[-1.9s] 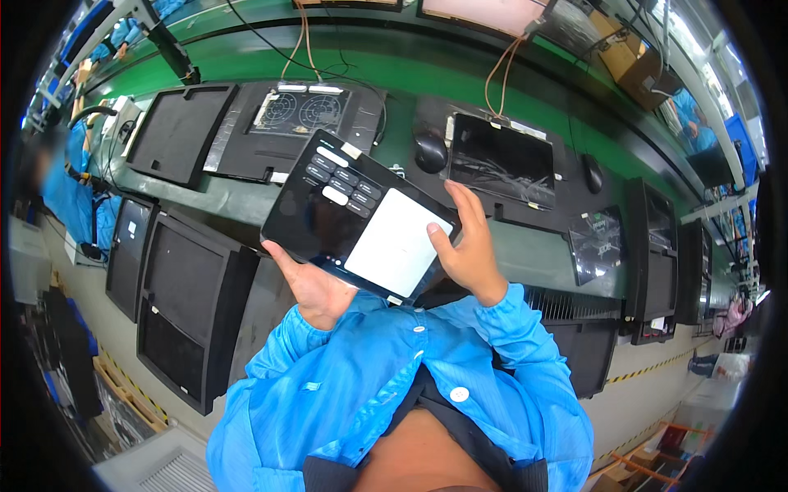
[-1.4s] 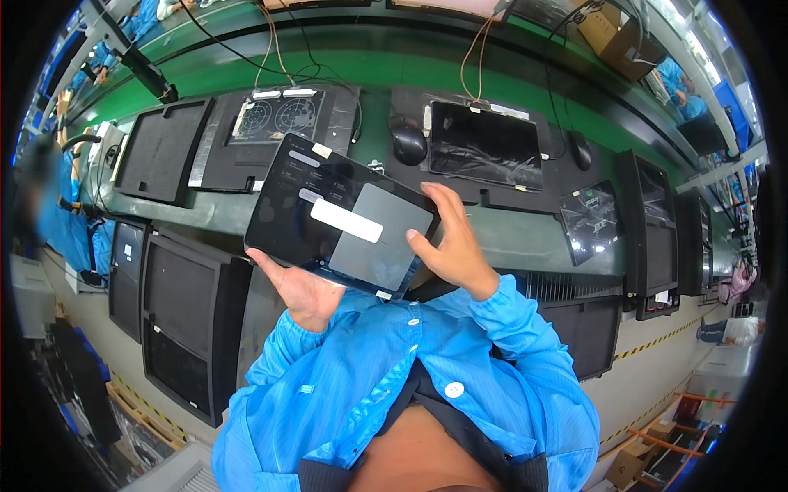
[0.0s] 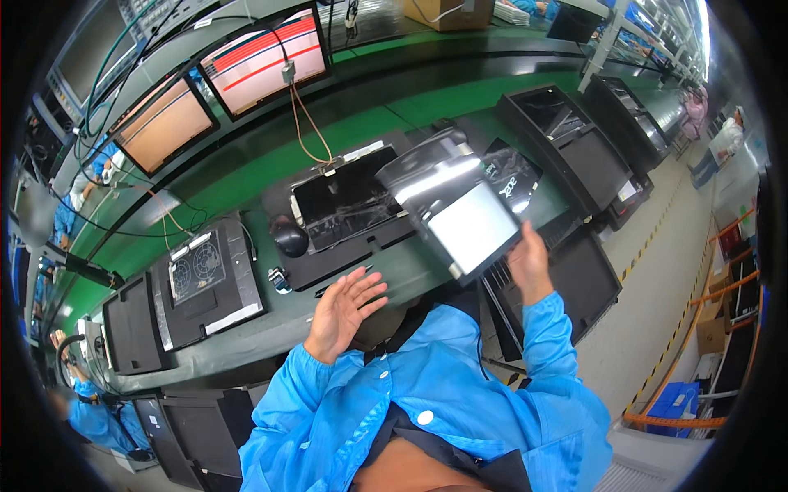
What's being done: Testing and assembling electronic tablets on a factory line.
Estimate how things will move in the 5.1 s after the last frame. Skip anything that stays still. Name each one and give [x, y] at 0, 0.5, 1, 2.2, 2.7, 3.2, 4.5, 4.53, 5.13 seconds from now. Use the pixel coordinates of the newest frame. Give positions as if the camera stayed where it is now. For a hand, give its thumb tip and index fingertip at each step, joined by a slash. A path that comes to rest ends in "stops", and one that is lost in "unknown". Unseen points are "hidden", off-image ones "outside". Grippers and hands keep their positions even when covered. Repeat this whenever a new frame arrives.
black tablet with tape tabs: [451, 204] [507, 174] [500, 164] [497, 181] [521, 172] [370, 251] [324, 276] stops
black tablet with tape tabs: [345, 199] [345, 199] [352, 197] [138, 319] [146, 320] stops
black cable with taped plug: hidden [417, 166] [416, 169] hidden [458, 201] [458, 201] [458, 201] [458, 201] [451, 196]
left hand: [339, 279]/[367, 272] [334, 240]/[366, 238] [341, 237]/[369, 234] [148, 342]/[148, 331] [157, 315]/[169, 300] [359, 299]/[355, 275] [312, 315]/[310, 295] stops
right hand: [529, 222]/[511, 216] [556, 196]/[544, 203] [422, 180]/[415, 167] [541, 202]/[559, 206] [560, 194]/[562, 195] [447, 205]/[440, 200] [447, 136]/[450, 120] [448, 132]/[452, 117] [445, 177]/[448, 185]

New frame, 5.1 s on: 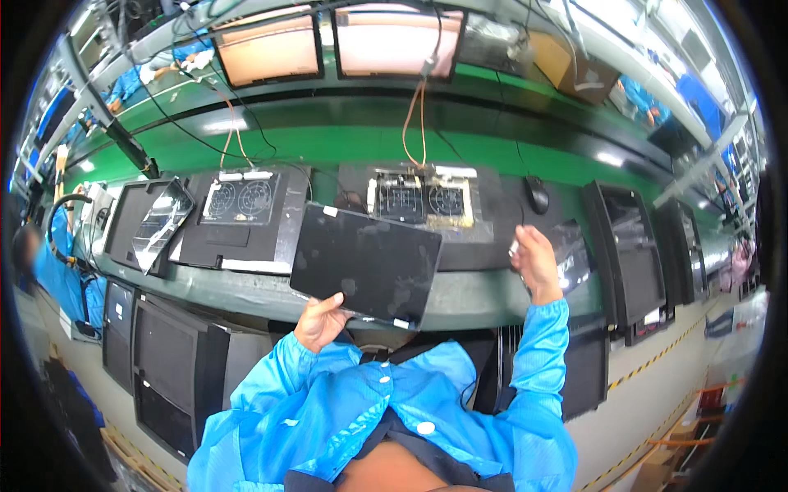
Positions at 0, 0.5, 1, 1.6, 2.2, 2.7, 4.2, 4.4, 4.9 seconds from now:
black tablet with tape tabs: [366, 266] [352, 255] [354, 255] [427, 241] [431, 212] stops
black tablet with tape tabs: [162, 225] [162, 225] [162, 225] [162, 225] [162, 225] [162, 225] [162, 222] [226, 251] [363, 319]
black cable with taped plug: [513, 250] [430, 267] [427, 263] [501, 246] [493, 210] [489, 210] hidden hidden hidden
left hand: [340, 301]/[344, 278] [327, 294]/[331, 278] [329, 294]/[335, 279] [388, 306]/[403, 314] [397, 264]/[373, 206] [389, 253]/[375, 205] [176, 231]/[181, 225] [247, 292]/[251, 282] [359, 358]/[327, 363]
right hand: [520, 232]/[518, 239] [442, 266]/[442, 265] [434, 262]/[436, 261] [495, 252]/[485, 248] [483, 218]/[493, 219] [465, 254]/[484, 216] [486, 285]/[490, 270] [408, 295]/[408, 261] [401, 285]/[406, 249]

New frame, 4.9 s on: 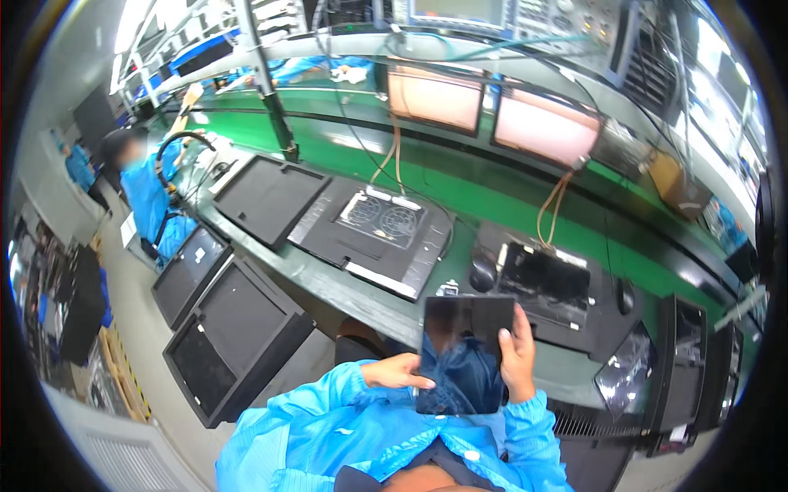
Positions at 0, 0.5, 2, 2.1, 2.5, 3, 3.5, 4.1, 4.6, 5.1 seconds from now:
black tablet with tape tabs: [465, 354] [529, 356] [530, 357] [529, 356] [531, 356] [529, 358] [540, 353] [647, 384] [628, 378] [558, 482]
left hand: [437, 388]/[404, 384] [510, 364]/[492, 363] [487, 367]/[476, 364] [488, 365]/[478, 363] [485, 368]/[477, 365] [483, 354]/[476, 354] [473, 348]/[466, 351] [475, 344]/[467, 347] [472, 341]/[464, 344] [474, 336]/[466, 340]
right hand: [502, 337]/[516, 309] [568, 346]/[579, 325] [571, 346]/[580, 328] [571, 346]/[580, 327] [570, 347]/[582, 329] [566, 345]/[576, 327] [568, 344]/[580, 327] [662, 409]/[668, 411] [646, 404]/[655, 406] outside

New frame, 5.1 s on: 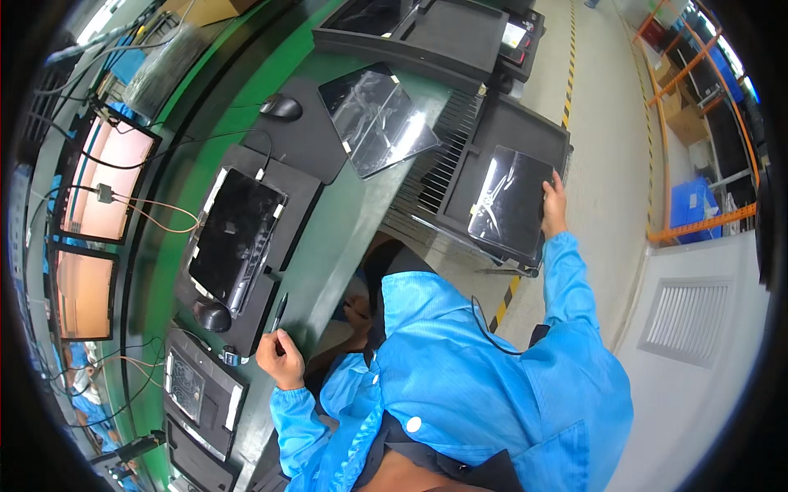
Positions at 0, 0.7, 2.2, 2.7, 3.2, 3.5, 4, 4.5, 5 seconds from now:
left hand: [281, 333]/[285, 342] [295, 325]/[296, 335] unknown

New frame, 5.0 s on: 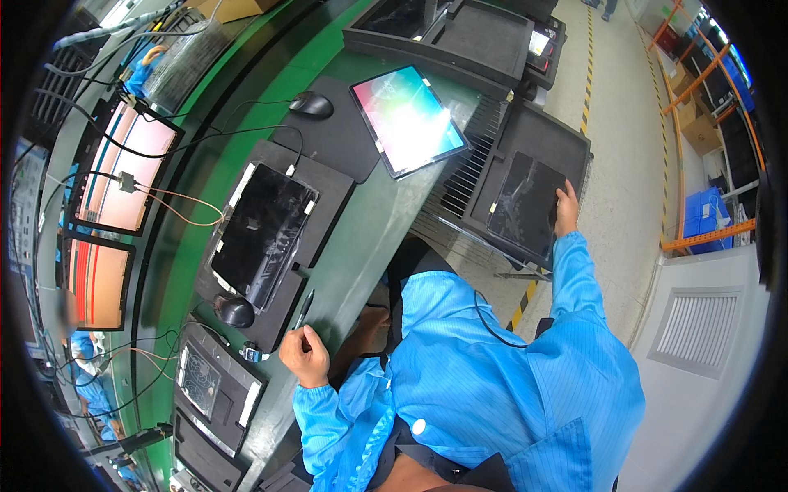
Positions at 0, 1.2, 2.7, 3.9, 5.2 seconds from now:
black tablet with tape tabs: hidden outside outside outside [229, 443]
black cable with plug: hidden [210, 350] hidden [206, 320] [219, 413]
left hand: [307, 329]/[310, 338] [295, 470]/[296, 467] outside outside [249, 458]/[246, 453]

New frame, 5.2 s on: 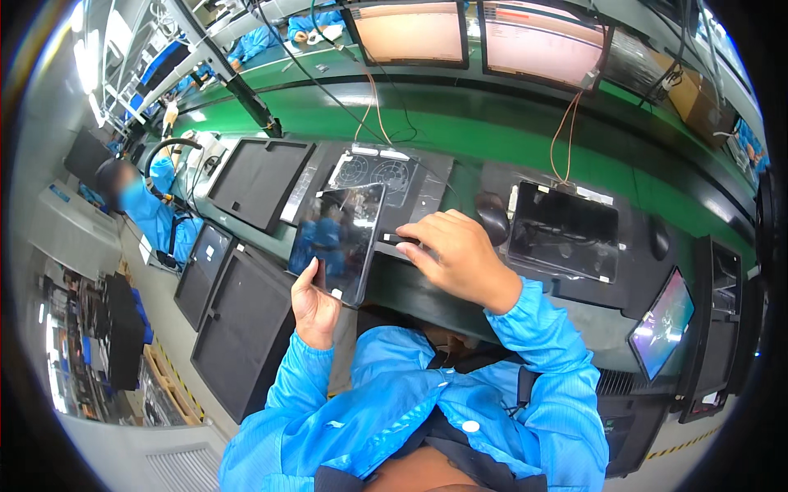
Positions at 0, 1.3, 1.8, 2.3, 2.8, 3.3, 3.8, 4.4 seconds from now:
black tablet with tape tabs: [336, 242] [352, 221] [379, 189] [377, 189] [378, 187] [377, 181] stops
black cable with plug: [396, 239] [411, 229] [449, 180] hidden hidden hidden hidden hidden
left hand: [315, 262]/[319, 256] [335, 238]/[342, 223] [368, 203]/[385, 228] [350, 203]/[327, 184] [344, 201]/[325, 184] [333, 190]/[321, 177] [329, 180]/[315, 168] [324, 180]/[315, 170]
right hand: [408, 255]/[407, 237] [416, 240]/[416, 232] [413, 233]/[429, 197] [403, 236]/[419, 203] [447, 260]/[458, 258] [584, 330]/[584, 335] [594, 336]/[596, 337] [658, 378]/[649, 370]

